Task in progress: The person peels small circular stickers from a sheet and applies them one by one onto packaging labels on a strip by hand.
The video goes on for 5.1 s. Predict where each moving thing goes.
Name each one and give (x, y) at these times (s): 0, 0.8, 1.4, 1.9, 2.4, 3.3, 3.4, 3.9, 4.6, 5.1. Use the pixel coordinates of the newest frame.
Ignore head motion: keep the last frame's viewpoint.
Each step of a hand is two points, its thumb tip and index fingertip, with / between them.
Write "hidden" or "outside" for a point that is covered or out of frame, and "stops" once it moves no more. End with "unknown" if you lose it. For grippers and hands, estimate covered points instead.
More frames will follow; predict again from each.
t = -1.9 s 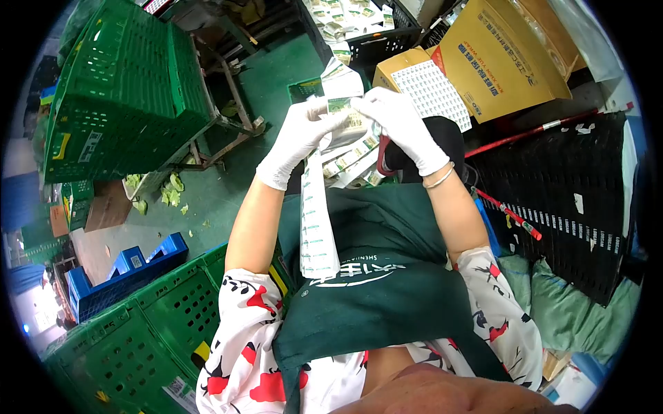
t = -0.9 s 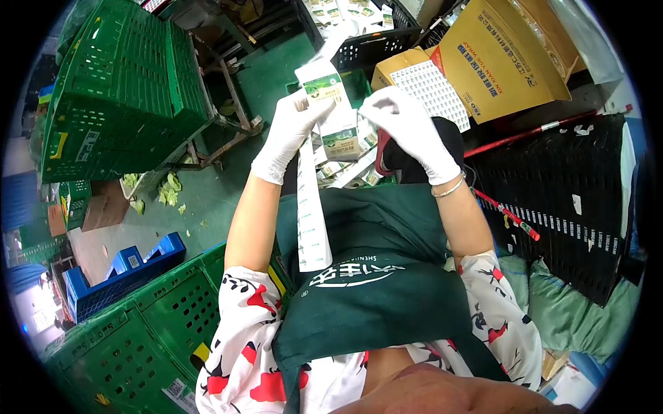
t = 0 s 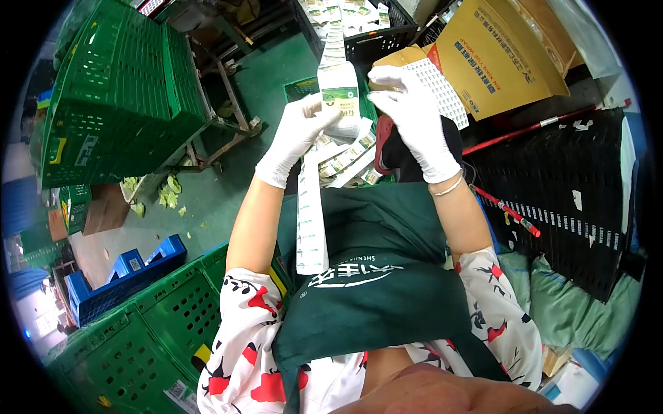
long strip of green and white packaging labels: (340, 99) (328, 77) (323, 74) (329, 74) (348, 110) (347, 111) (341, 114) (344, 101) (276, 65) (268, 67)
white sheet of small round green stickers: (311, 212) (341, 176) (339, 181) (341, 169) (306, 204) (307, 207) (309, 205) (320, 202) (329, 134) (330, 141)
left hand: (339, 111)/(344, 101) (320, 81)/(323, 73) (317, 79)/(317, 72) (320, 77)/(322, 73) (332, 89)/(347, 95) (335, 98)/(346, 95) (334, 96)/(342, 93) (349, 109)/(353, 97) (264, 72)/(272, 68) (246, 76)/(249, 64)
right hand: (373, 99)/(373, 78) (335, 148)/(335, 139) (339, 128)/(333, 112) (378, 100)/(379, 95) (369, 110)/(379, 72) (362, 114)/(368, 77) (369, 116)/(365, 88) (362, 89)/(381, 88) (377, 151)/(378, 132) (383, 144)/(366, 135)

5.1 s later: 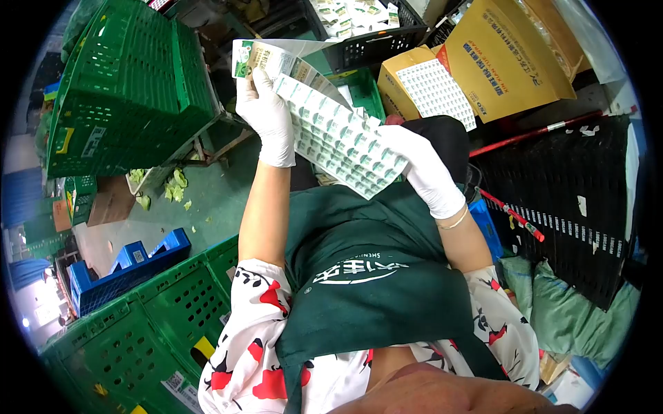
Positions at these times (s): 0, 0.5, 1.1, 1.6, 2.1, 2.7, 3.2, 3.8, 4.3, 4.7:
long strip of green and white packaging labels: (278, 62) (276, 59) (280, 65) (293, 60) (294, 60) (299, 71) (357, 99) (352, 100) (355, 109) (362, 100)
white sheet of small round green stickers: (338, 137) (338, 139) (351, 135) (349, 133) (341, 145) (322, 162) (306, 216) (328, 208) (322, 208) (329, 210)
left hand: (256, 70)/(259, 59) (258, 66)/(265, 57) (262, 71)/(261, 60) (272, 64)/(267, 50) (278, 62)/(274, 51) (285, 68)/(289, 69) (347, 108)/(357, 99) (352, 102)/(356, 94) (348, 100)/(353, 101) (359, 110)/(364, 99)
right hand: (390, 140)/(373, 131) (384, 147)/(384, 141) (390, 137)/(392, 127) (394, 125)/(393, 99) (385, 144)/(368, 127) (432, 117)/(414, 103) (403, 100)/(394, 126) (398, 96)/(386, 103) (366, 130)/(368, 135) (373, 95)/(380, 84)

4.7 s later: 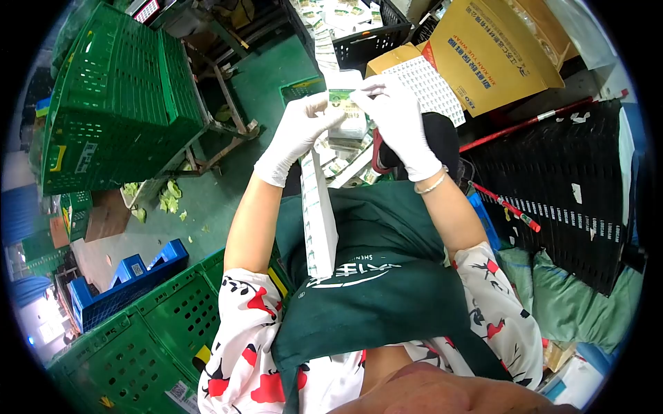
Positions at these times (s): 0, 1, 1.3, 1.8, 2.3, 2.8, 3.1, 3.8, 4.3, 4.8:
long strip of green and white packaging labels: (345, 103) (341, 105) (337, 99) (338, 102) (301, 78) (310, 78) (296, 76) (329, 113) (337, 103) (346, 101)
white sheet of small round green stickers: (318, 215) (316, 214) (312, 209) (311, 212) (331, 162) (330, 168) (322, 163) (300, 205) (309, 209) (310, 211)
left hand: (342, 113)/(347, 102) (338, 109)/(343, 102) (336, 107)/(342, 98) (335, 112)/(341, 102) (294, 80)/(296, 79) (300, 77)/(293, 70) (291, 79)/(289, 73) (325, 102)/(332, 94) (338, 108)/(341, 98) (341, 114)/(344, 97)
right hand: (355, 97)/(362, 86) (354, 105)/(360, 101) (366, 105)/(364, 90) (367, 83)/(393, 57) (342, 160)/(341, 142) (335, 141)/(324, 122) (345, 152)/(333, 139) (358, 132)/(355, 142) (350, 103)/(361, 102) (355, 93)/(363, 82)

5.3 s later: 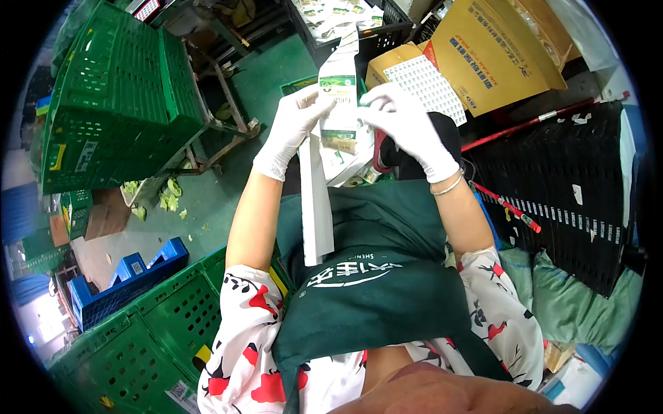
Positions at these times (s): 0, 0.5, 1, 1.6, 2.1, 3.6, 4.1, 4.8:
long strip of green and white packaging labels: (340, 103) (347, 101) (352, 105) (338, 77) (338, 71) (350, 98) (354, 103) (290, 76)
white sheet of small round green stickers: (315, 202) (306, 208) (311, 210) (353, 177) (348, 178) (316, 210) (317, 203) (325, 144)
left hand: (333, 101)/(337, 95) (338, 108)/(343, 98) (343, 116)/(348, 105) (326, 83)/(326, 75) (327, 83)/(326, 76) (347, 117)/(351, 106) (347, 109)/(352, 95) (272, 78)/(276, 73)
right hand: (360, 117)/(364, 106) (359, 108)/(362, 105) (364, 104)/(364, 84) (329, 145)/(333, 135) (336, 119)/(338, 110) (368, 94)/(388, 71) (377, 100)/(372, 102) (362, 147)/(362, 127)

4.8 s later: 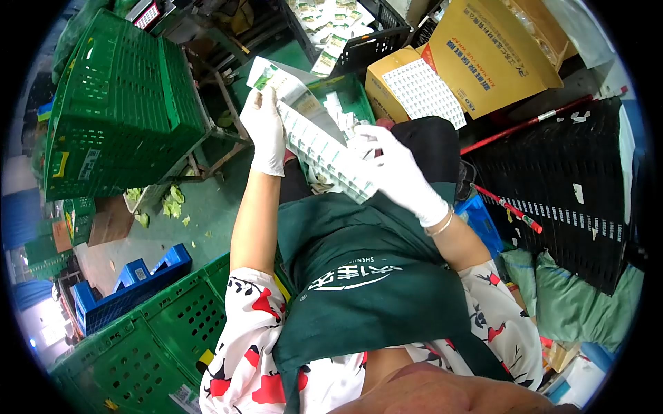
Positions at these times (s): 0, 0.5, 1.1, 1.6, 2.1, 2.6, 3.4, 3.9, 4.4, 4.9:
long strip of green and white packaging labels: (288, 85) (278, 83) (271, 79) (277, 76) (288, 88) (347, 117) (349, 113) (343, 116) (334, 116) (342, 108)
white sheet of small round green stickers: (323, 151) (332, 146) (338, 146) (333, 144) (307, 179) (285, 226) (311, 216) (315, 214) (296, 209) (315, 215)
left hand: (271, 87)/(274, 82) (256, 86)/(263, 80) (245, 85)/(255, 80) (251, 80)/(252, 70) (267, 85)/(274, 82) (340, 126)/(344, 108) (341, 127)/(346, 115) (342, 122)/(347, 111) (321, 106)/(330, 104) (339, 123)/(344, 115)
right hand: (360, 154)/(359, 134) (374, 148)/(371, 138) (385, 130)/(385, 134) (372, 135)/(357, 117) (411, 119)/(397, 113) (360, 121)/(364, 136) (358, 109)/(368, 105) (366, 103)/(369, 96) (354, 135)/(356, 135) (354, 104)/(362, 89)

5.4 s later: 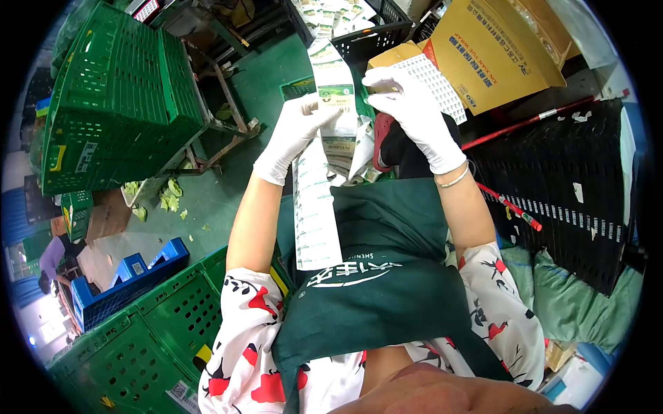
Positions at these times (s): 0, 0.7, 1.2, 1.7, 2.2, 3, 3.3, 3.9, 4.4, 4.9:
long strip of green and white packaging labels: (338, 101) (339, 105) (341, 104) (292, 78) (282, 78) (296, 74) (294, 76) (339, 109) (336, 96) (328, 107)
white sheet of small round green stickers: (315, 207) (318, 204) (316, 209) (330, 162) (330, 147) (326, 154) (330, 153) (280, 209) (319, 207) (309, 205)
left hand: (337, 109)/(343, 102) (338, 104)/(344, 97) (342, 114)/(349, 104) (285, 78)/(282, 67) (265, 76)/(258, 64) (285, 73)/(273, 60) (285, 73)/(281, 64) (332, 110)/(341, 104) (336, 105)/(340, 100) (327, 103)/(332, 95)
right hand: (371, 101)/(366, 81) (377, 87)/(374, 58) (358, 83)/(390, 50) (351, 170)/(352, 151) (355, 160)/(350, 155) (337, 132)/(320, 113) (351, 138)/(337, 119) (347, 122)/(354, 136) (348, 93)/(355, 93) (356, 112)/(358, 110)

